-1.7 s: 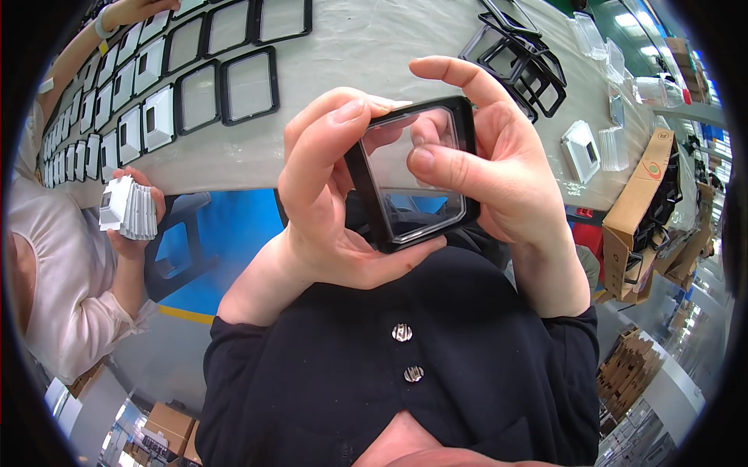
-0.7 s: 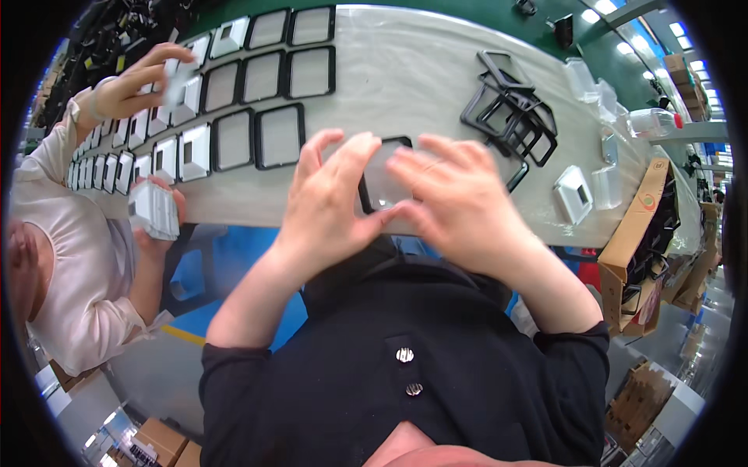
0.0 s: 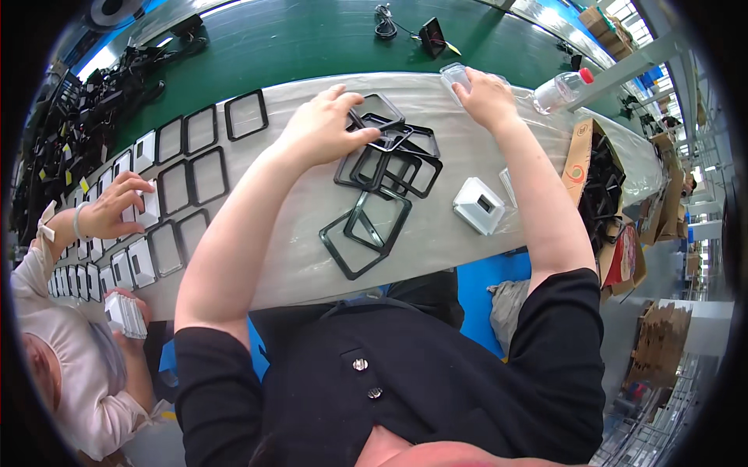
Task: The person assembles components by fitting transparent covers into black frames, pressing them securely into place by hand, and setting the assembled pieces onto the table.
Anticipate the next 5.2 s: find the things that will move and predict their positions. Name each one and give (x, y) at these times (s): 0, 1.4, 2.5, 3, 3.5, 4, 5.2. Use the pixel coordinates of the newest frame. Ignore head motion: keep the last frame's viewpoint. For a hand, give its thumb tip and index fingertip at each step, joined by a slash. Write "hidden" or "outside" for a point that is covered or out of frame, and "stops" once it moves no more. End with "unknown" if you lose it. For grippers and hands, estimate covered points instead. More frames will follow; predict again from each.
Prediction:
black plastic frame: (376, 112) (272, 298) (265, 280) (263, 271) (268, 252) (271, 206) (278, 218)
transparent cover: (456, 81) (310, 237) (280, 263) (269, 265) (272, 242) (273, 202) (278, 218)
left hand: (368, 134)/(351, 95) (336, 295)/(247, 205) (302, 294)/(235, 233) (284, 289)/(264, 249) (285, 260)/(260, 226) (274, 228)/(267, 189) (294, 277)/(267, 204)
right hand: (455, 85)/(469, 75) (315, 218)/(322, 154) (292, 256)/(294, 191) (287, 292)/(284, 249) (369, 258)/(365, 224) (419, 253)/(414, 215) (304, 266)/(307, 233)

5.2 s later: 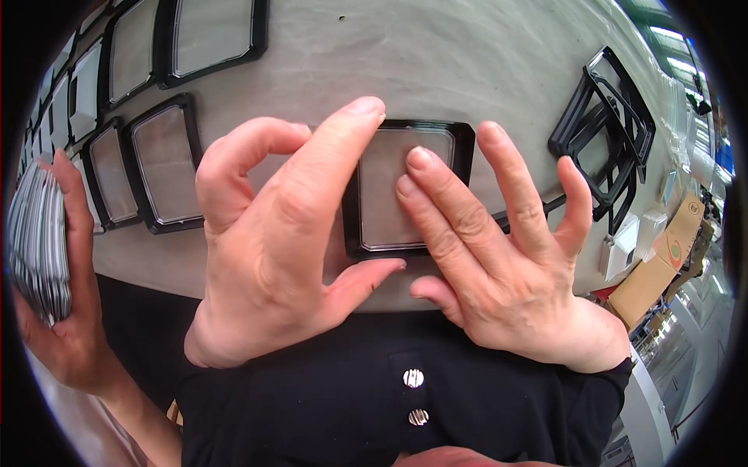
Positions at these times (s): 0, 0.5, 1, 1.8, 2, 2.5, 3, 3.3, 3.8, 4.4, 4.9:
black plastic frame: (408, 188) (398, 200) (393, 153) outside stops
transparent cover: (408, 188) (398, 200) (393, 153) outside stops
black plastic frame: (629, 110) (629, 110) (629, 110) (629, 105) (659, 117) outside outside outside (359, 284) (281, 261) (281, 261)
transparent cover: hidden hidden hidden (675, 99) (687, 135) outside outside (408, 466) (358, 259) (268, 206) (268, 206)
black plastic frame: hidden hidden hidden hidden hidden hidden (656, 328) (656, 328) (656, 328) (658, 247) (693, 276)
transparent cover: hidden hidden hidden hidden hidden hidden hidden hidden hidden (652, 75) (683, 110)
left hand: (362, 257)/(371, 120) (369, 231)/(388, 161) (367, 208)/(379, 161) (619, 123)/(575, 51) (621, 126)/(606, 34) (477, 364)/outside unknown
right hand: (409, 282)/(417, 188) (415, 261)/(412, 178) (409, 219)/(413, 151) (652, 101)/(662, 88) (678, 126)/(683, 108) (560, 382)/(632, 236) (468, 440)/(571, 290) (422, 338)/(539, 213) (331, 277)/(360, 203) (649, 82)/(658, 81) (693, 123)/(694, 115)

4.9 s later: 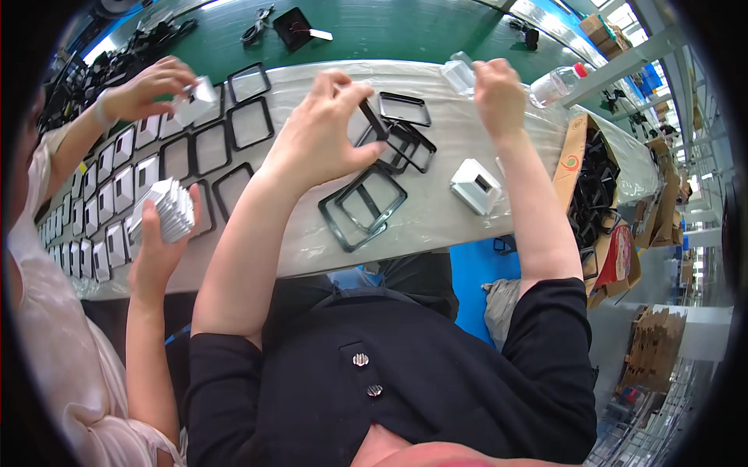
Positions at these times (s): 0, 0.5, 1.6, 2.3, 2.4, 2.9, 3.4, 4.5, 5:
black plastic frame: (366, 126) (336, 218) (284, 271) (286, 266) (302, 219) (302, 78) (305, 98) (299, 92) (299, 92)
transparent cover: (463, 72) (355, 196) (295, 265) (289, 263) (305, 215) (302, 78) (305, 98) (299, 92) (299, 92)
black plastic frame: (404, 109) (404, 109) (404, 109) (404, 109) (404, 109) (404, 109) (404, 109) (412, 112) (329, 128)
left hand: (366, 147)/(362, 94) (364, 255)/(291, 165) (319, 298)/(258, 227) (302, 283)/(290, 256) (309, 241)/(296, 207) (303, 95)/(292, 67) (307, 117)/(293, 86) (417, 129)/(398, 105) (340, 145)/(317, 138)
right hand: (474, 71)/(474, 66) (377, 174)/(386, 111) (308, 239)/(306, 170) (321, 278)/(310, 252) (362, 253)/(352, 223) (473, 220)/(467, 197) (448, 212)/(440, 187) (457, 84)/(465, 80) (475, 73)/(471, 69)

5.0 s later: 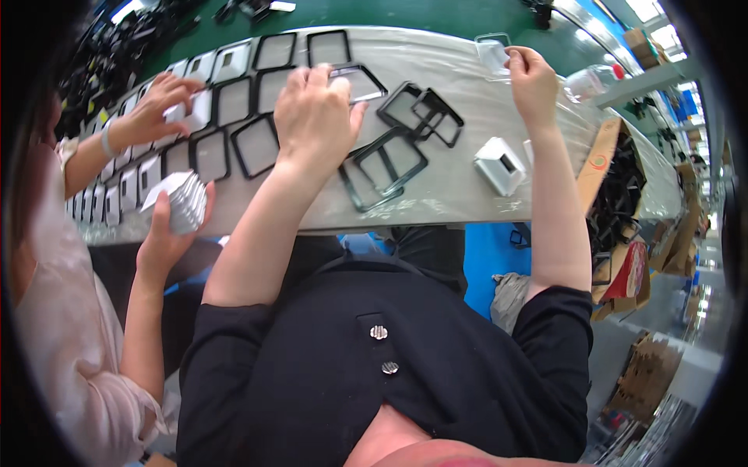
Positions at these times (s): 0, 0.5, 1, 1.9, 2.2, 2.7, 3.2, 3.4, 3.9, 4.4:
black plastic frame: (355, 85) (351, 121) (352, 114) (328, 173) (305, 200) (284, 219) (291, 203) (293, 202) (321, 167) (323, 91)
transparent cover: (493, 54) (434, 139) (404, 136) (332, 172) (310, 199) (291, 217) (295, 202) (296, 202) (323, 166) hidden
left hand: (365, 106)/(343, 97) (310, 132)/(361, 92) (349, 149)/(350, 82) (349, 217)/(286, 113) (334, 238)/(261, 145) (319, 253)/(240, 170) (313, 226)/(271, 174) (313, 229)/(289, 187) (326, 191)/(316, 149) (400, 118)/(394, 74)
right hand: (509, 55)/(506, 51) (454, 142)/(450, 113) (425, 137)/(424, 108) (337, 156)/(352, 107) (318, 183)/(328, 133) (298, 203)/(308, 152) (309, 205)/(311, 165) (319, 237)/(316, 202) (373, 191)/(370, 161) (504, 65)/(512, 57)

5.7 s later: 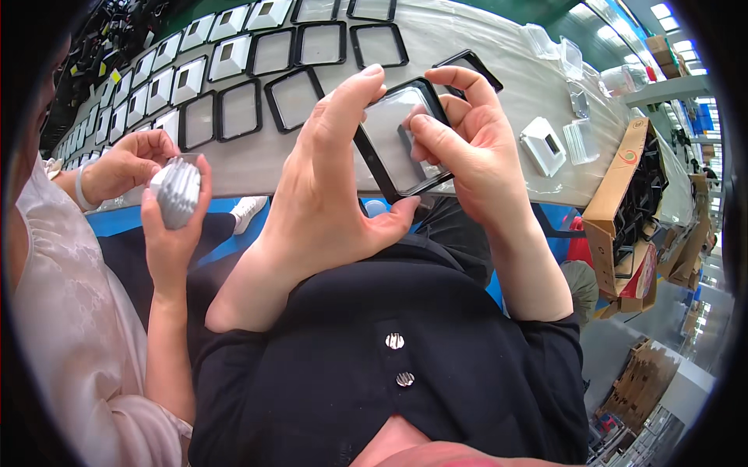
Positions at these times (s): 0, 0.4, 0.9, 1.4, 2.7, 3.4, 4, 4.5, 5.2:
black plastic frame: (404, 139) (384, 149) (376, 155) (344, 164) (336, 94) stops
transparent cover: (406, 138) (381, 149) (373, 154) (340, 163) (338, 93) stops
black plastic frame: (450, 133) (450, 133) (450, 133) (450, 133) (450, 133) (489, 128) (485, 138) (476, 145) (413, 155)
transparent cover: hidden hidden hidden hidden hidden (535, 40) (518, 175) (483, 145) (415, 152)
left hand: (397, 190)/(369, 67) (380, 204)/(336, 77) (371, 209)/(327, 87) (338, 194)/(320, 120) (370, 175)/(378, 135) (464, 163)/(482, 116) (468, 160)/(471, 130) (453, 183)/(467, 87) (397, 197)/(387, 95)
right hand: (415, 122)/(423, 78) (389, 133)/(399, 89) (378, 137)/(391, 93) (363, 205)/(357, 164) (458, 56)/(465, 35) (543, 46)/(544, 48) (543, 166)/(536, 151) (492, 154)/(507, 119) (422, 153)/(444, 99)

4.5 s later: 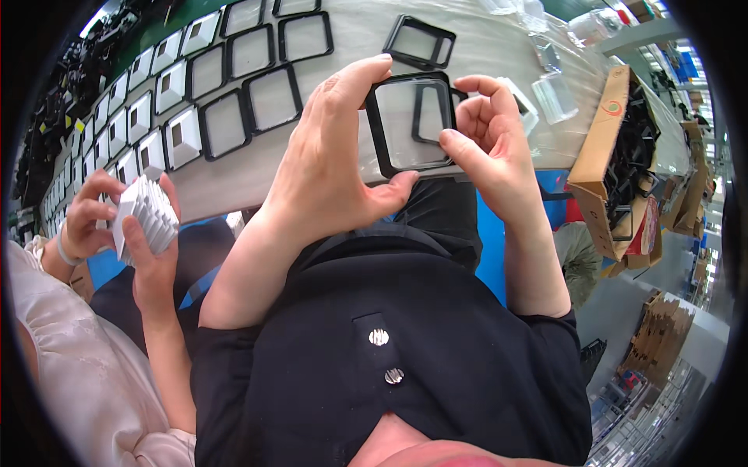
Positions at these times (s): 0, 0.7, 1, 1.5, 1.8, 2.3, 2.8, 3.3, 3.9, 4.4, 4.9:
black plastic frame: (411, 124) (339, 150) (337, 154) (379, 17) outside outside outside outside outside outside hidden
transparent cover: (418, 123) (333, 149) (333, 154) (379, 16) outside outside outside outside outside outside hidden
black plastic frame: (421, 42) (421, 42) (421, 42) (421, 42) (421, 42) (430, 52) (421, 13) (425, 26) (372, 108) (377, 105) (396, 137)
transparent cover: hidden hidden hidden hidden hidden (489, 4) outside (445, 31) (478, 42) (389, 105) (399, 140)
left hand: (402, 169)/(385, 60) (348, 193)/(303, 92) (335, 190)/(320, 117) (373, 50)/outside (345, 13)/outside (422, 74)/(421, 32) (426, 53)/outside (438, 57)/outside (372, 140)/(353, 63) (366, 145)/(359, 46) (389, 195)/(343, 23)
right hand: (442, 129)/(456, 86) (362, 143)/(375, 79) (349, 193)/(351, 159) (480, 148)/(472, 110) (521, 119)/(520, 92) (489, 14)/(488, 4) (515, 9)/(505, 3) (467, 25)/(453, 26) (487, 32)/(480, 31) (411, 105)/(416, 74) (408, 129)/(396, 69)

